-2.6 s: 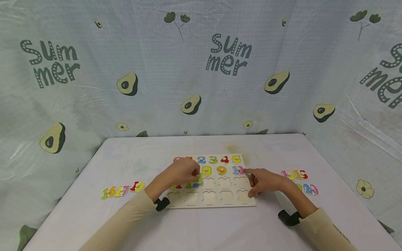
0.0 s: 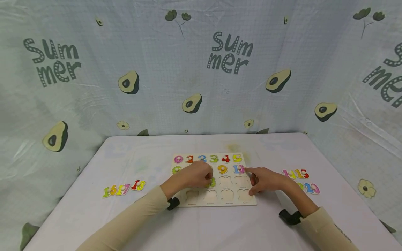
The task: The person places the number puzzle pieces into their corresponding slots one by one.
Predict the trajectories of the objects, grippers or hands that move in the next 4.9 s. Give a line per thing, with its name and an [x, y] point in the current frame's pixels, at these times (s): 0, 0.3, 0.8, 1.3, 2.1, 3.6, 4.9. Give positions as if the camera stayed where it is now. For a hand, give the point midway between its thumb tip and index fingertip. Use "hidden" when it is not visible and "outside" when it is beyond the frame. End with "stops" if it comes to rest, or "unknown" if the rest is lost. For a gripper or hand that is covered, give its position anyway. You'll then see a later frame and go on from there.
pink number 14 puzzle piece: [290, 174] [290, 174] [290, 174] [290, 174] [290, 174] [287, 172] [254, 170]
left hand: [207, 182] [208, 182] [188, 168] [170, 169] [168, 174] [171, 176] [171, 176]
right hand: [243, 182] [243, 182] [244, 181] [260, 167] [285, 169] [284, 172] [252, 170]

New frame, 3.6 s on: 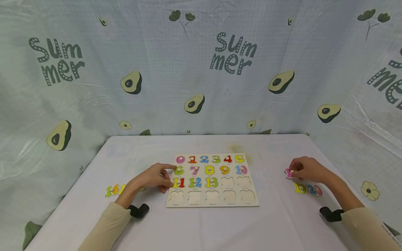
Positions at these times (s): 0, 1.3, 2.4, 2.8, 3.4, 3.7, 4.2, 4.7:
pink number 14 puzzle piece: [290, 174] [257, 171] [234, 178] [230, 181] [226, 182] stops
right hand: [288, 174] [255, 172] [232, 178] [229, 181] [225, 182] stops

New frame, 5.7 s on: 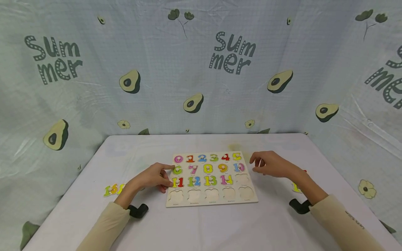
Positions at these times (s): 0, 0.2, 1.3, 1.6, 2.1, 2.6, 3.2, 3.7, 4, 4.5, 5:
orange and red number 15 puzzle piece: [302, 174] [302, 174] [302, 174] [302, 173] [301, 174] [298, 173] [287, 168] [272, 168] [263, 169] [249, 176] [245, 179]
right hand: [249, 168] [263, 165] [297, 170] [299, 173] [300, 174] [297, 173] [285, 169] [269, 169] [260, 170] [248, 175] [244, 179]

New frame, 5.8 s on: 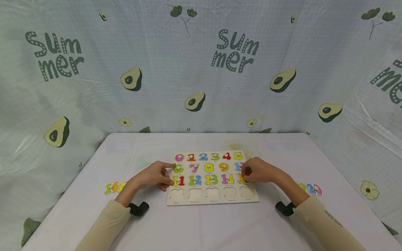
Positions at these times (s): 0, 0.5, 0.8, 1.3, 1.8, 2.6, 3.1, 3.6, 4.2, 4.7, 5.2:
green and orange number 16 puzzle piece: [112, 188] [112, 188] [112, 188] [112, 188] [112, 188] [112, 188] [112, 188] [112, 188] [112, 188] [114, 182] [128, 181]
left hand: [173, 174] [173, 174] [173, 174] [173, 174] [169, 173] [116, 170] [104, 183] [106, 188] [108, 187] [111, 182] [123, 182]
right hand: [241, 179] [240, 179] [240, 179] [240, 179] [240, 180] [240, 180] [242, 171] stops

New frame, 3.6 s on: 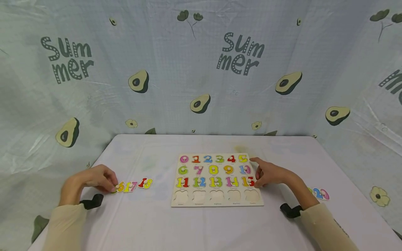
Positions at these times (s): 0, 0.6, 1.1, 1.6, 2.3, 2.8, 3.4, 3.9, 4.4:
green and orange number 16 puzzle piece: [119, 188] [118, 188] [120, 182] [134, 181] [151, 184] [169, 189] [179, 195] [182, 197] [183, 197]
left hand: [113, 188] [115, 187] [117, 182] [129, 183] [146, 184] [164, 188] [175, 194] [178, 196] [179, 197]

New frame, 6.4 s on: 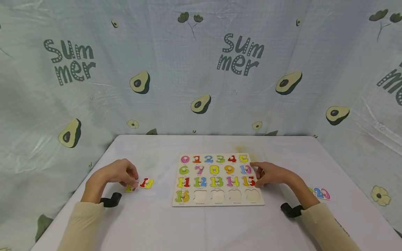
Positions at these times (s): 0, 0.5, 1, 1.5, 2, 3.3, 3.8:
yellow and pink number 17 puzzle piece: [132, 188] [133, 187] [132, 187] [133, 185] [136, 181] [165, 175] [177, 180]
left hand: [134, 184] [132, 186] [131, 187] [130, 185] [133, 182] [163, 177] [175, 181]

